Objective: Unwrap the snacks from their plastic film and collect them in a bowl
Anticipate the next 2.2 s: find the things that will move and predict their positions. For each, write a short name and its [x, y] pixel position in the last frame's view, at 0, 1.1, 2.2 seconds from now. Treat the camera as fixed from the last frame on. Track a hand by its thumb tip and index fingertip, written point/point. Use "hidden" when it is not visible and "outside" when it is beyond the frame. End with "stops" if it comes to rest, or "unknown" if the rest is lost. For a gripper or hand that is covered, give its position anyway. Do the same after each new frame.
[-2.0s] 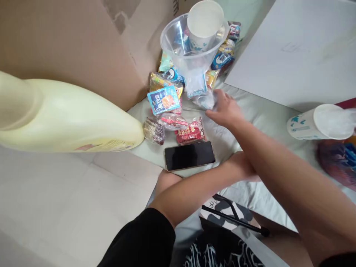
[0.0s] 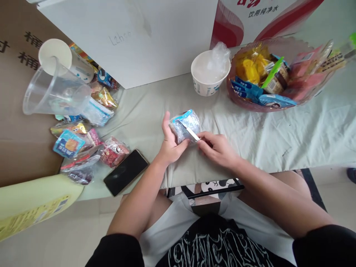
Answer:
blue snack packet in clear film: [185, 125] [184, 140] [187, 138]
white utility knife: [194, 136] [224, 117] [224, 117]
left hand: [190, 139]/[164, 110] [168, 133]/[166, 124] [168, 133]/[167, 133]
right hand: [197, 142]/[193, 143] [198, 150]/[191, 141] [205, 138]/[206, 132]

